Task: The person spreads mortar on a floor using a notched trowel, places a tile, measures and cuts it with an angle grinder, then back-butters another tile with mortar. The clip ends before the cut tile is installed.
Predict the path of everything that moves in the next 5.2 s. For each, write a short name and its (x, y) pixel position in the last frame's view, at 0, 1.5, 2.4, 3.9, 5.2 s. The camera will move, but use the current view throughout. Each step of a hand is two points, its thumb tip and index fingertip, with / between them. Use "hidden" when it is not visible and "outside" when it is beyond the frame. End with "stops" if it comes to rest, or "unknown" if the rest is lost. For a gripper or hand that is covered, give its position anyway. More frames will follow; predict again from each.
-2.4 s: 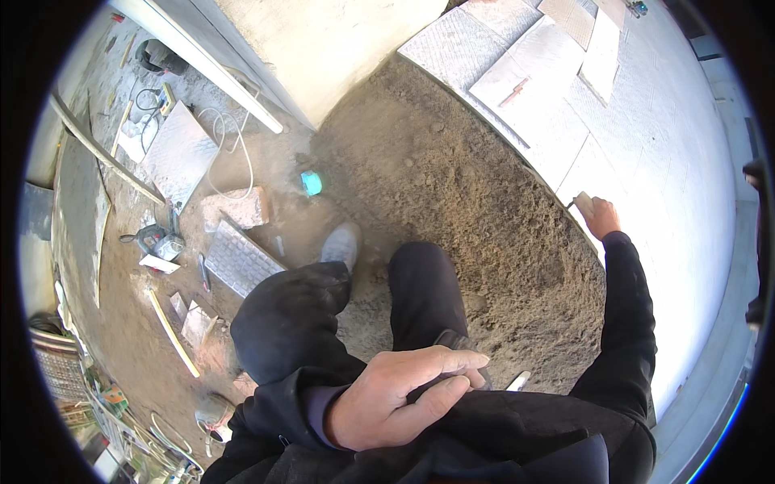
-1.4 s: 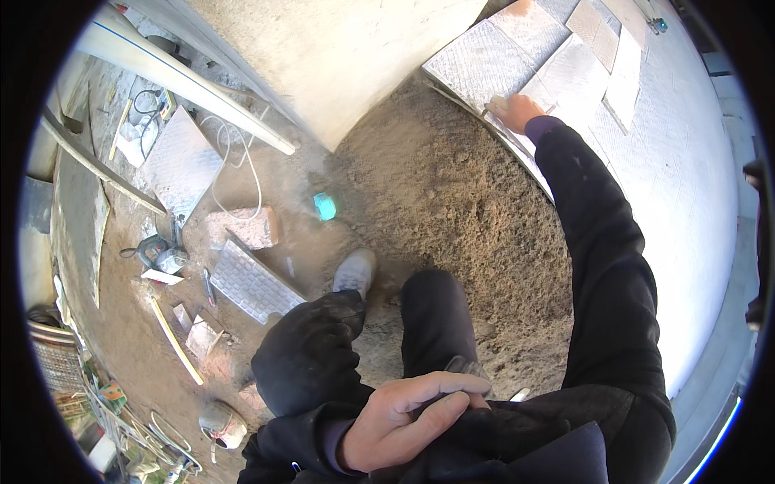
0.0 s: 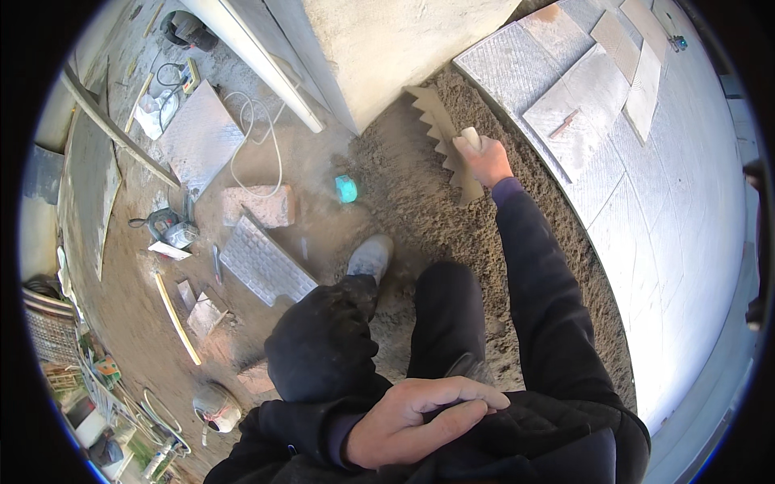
notched trowel: (447, 143) (540, 304) (465, 148) (516, 200) (522, 154)
teal tool with dark handle: (346, 189) (346, 189) (346, 189) (352, 184) (298, 235)
left hand: (474, 413)/(499, 401) (522, 390)/(515, 382) (502, 414)/(513, 394) (358, 190)/(344, 165) (449, 347)/(461, 310)
right hand: (458, 144)/(471, 155) (535, 314)/(539, 313) (442, 170)/(451, 167) (505, 221)/(510, 214) (513, 173)/(527, 184)

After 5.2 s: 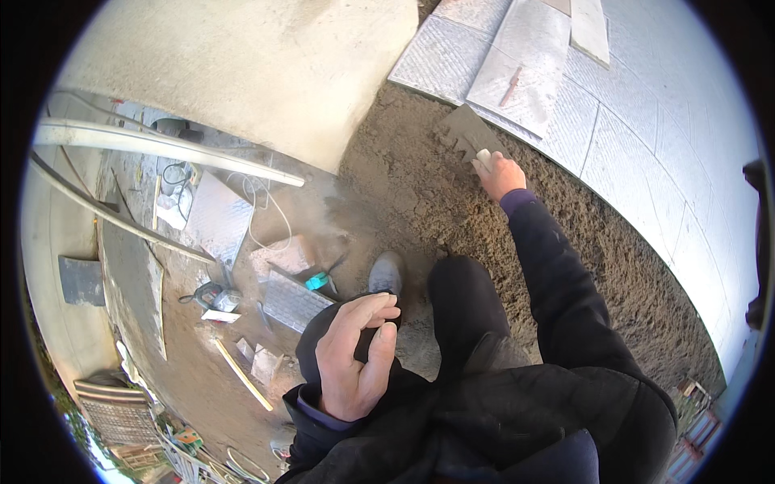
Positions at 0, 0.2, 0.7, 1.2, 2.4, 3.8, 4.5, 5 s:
notched trowel: (476, 143) (566, 209) (602, 272) (556, 223) (389, 134) (453, 113) (639, 295) (605, 260)
left hand: (383, 328)/(384, 298) (428, 317)/(439, 287) (525, 345)/(532, 336) (519, 343)/(523, 332) (460, 361)/(467, 333) (465, 372)/(468, 338) (495, 331)/(508, 312) (520, 339)/(529, 323)
right hand: (473, 164)/(493, 168) (558, 240)/(566, 247) (583, 282)/(591, 287) (539, 236)/(548, 239) (393, 125)/(385, 148) (452, 105)/(483, 119) (628, 286)/(627, 298) (590, 263)/(592, 273)

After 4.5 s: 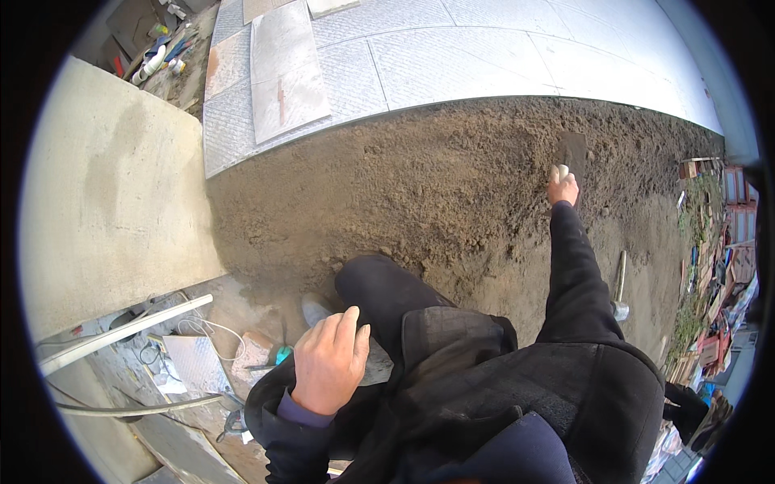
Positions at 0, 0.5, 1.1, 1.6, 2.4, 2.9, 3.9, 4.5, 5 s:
notched trowel: (568, 162) (503, 162) (447, 176) (336, 179) (445, 139) (614, 175) (537, 168) (436, 155) (435, 142)
left hand: (366, 327)/(359, 306) (408, 316)/(402, 297) (405, 337)/(396, 313) (386, 348)/(375, 325) (380, 303)/(370, 286) (328, 310)/(319, 300) (351, 290)/(343, 277) (361, 296)/(353, 277) (357, 293)/(347, 279)
right hand: (550, 164)/(560, 174) (488, 177)/(500, 183) (464, 165)/(452, 188) (337, 172)/(335, 198) (434, 153)/(449, 162) (597, 167)/(601, 181) (552, 159)/(541, 179) (441, 142)/(440, 171) (432, 157)/(447, 168)

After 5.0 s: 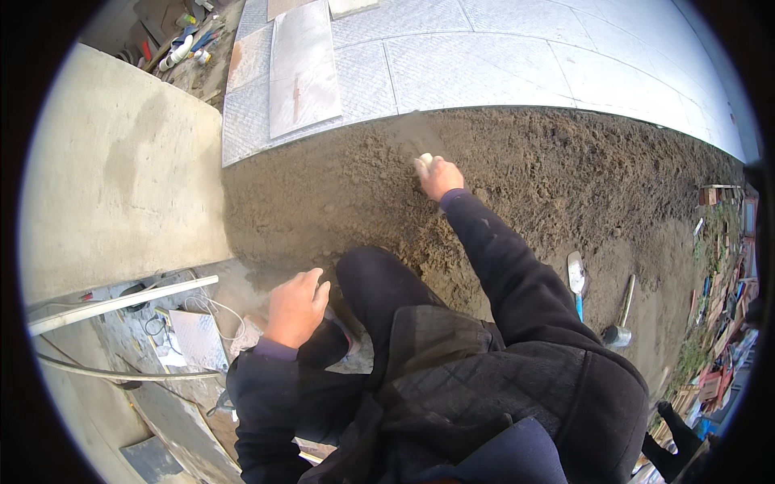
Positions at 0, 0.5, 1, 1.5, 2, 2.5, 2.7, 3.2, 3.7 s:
notched trowel: (420, 146) (567, 174) (421, 242) (248, 221) (241, 214) (229, 222) (234, 202) (300, 200) (258, 232)
left hand: (326, 287)/(319, 273) (341, 313)/(331, 303) (352, 318)/(340, 315) (332, 374)/(323, 340) (305, 372)/(293, 339) (315, 370)/(303, 339) (309, 365)/(296, 334) (331, 369)/(316, 340) (347, 352)/(333, 326)
right hand: (416, 161)/(433, 172) (586, 162)/(571, 177) (449, 219)/(459, 237) (271, 193)/(295, 185) (258, 185)/(287, 178) (253, 203)/(275, 191) (250, 182)/(272, 168) (341, 186)/(362, 179) (285, 220)/(305, 208)

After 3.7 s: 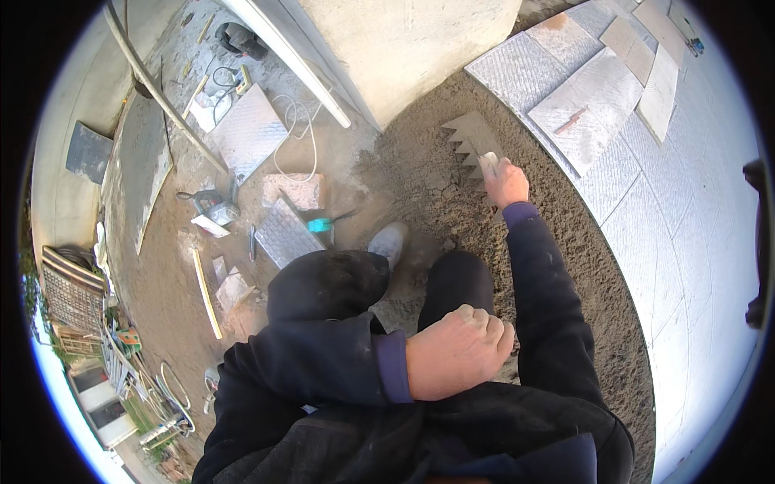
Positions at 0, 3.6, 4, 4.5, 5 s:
notched trowel: (476, 149) hidden (510, 378) stops
square textured tile: (248, 133) (252, 149) (223, 194) (441, 137) (460, 127)
left hand: (482, 352)/(500, 325) (235, 163)/(226, 160) (185, 218)/(178, 201) (371, 114)/(372, 96) (416, 136)/(422, 133)

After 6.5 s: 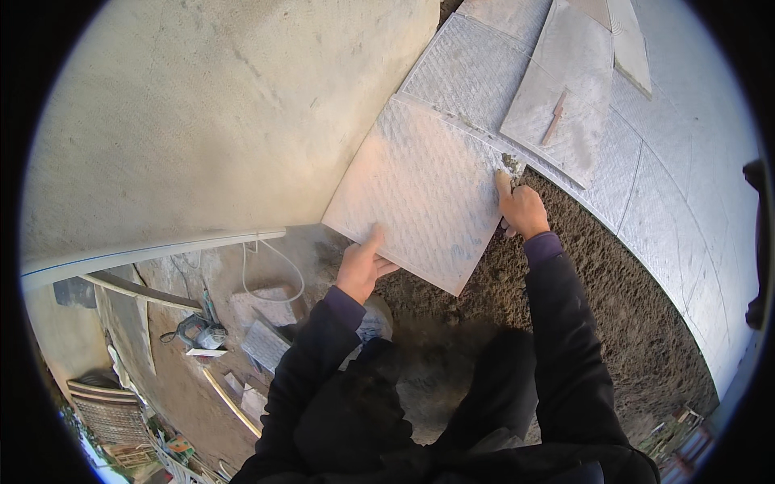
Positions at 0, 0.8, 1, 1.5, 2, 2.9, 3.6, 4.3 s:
square textured tile: (420, 191) (410, 199) (414, 197) (423, 208) (423, 198) (418, 190) (420, 187) (400, 187)
left hand: (376, 225)/(391, 234) (363, 228)/(387, 257) (366, 227)/(391, 258) (368, 233)/(393, 263) (373, 229)/(394, 257) (362, 218)/(381, 246) (359, 216)/(379, 244) (341, 245)/(360, 271)
right hand: (500, 172)/(507, 216) (413, 214)/(435, 156) (387, 200)/(398, 152) (381, 206)/(390, 162) (385, 204)/(391, 163) (486, 278)/(492, 262) (471, 253)/(482, 227) (488, 305)/(495, 292)

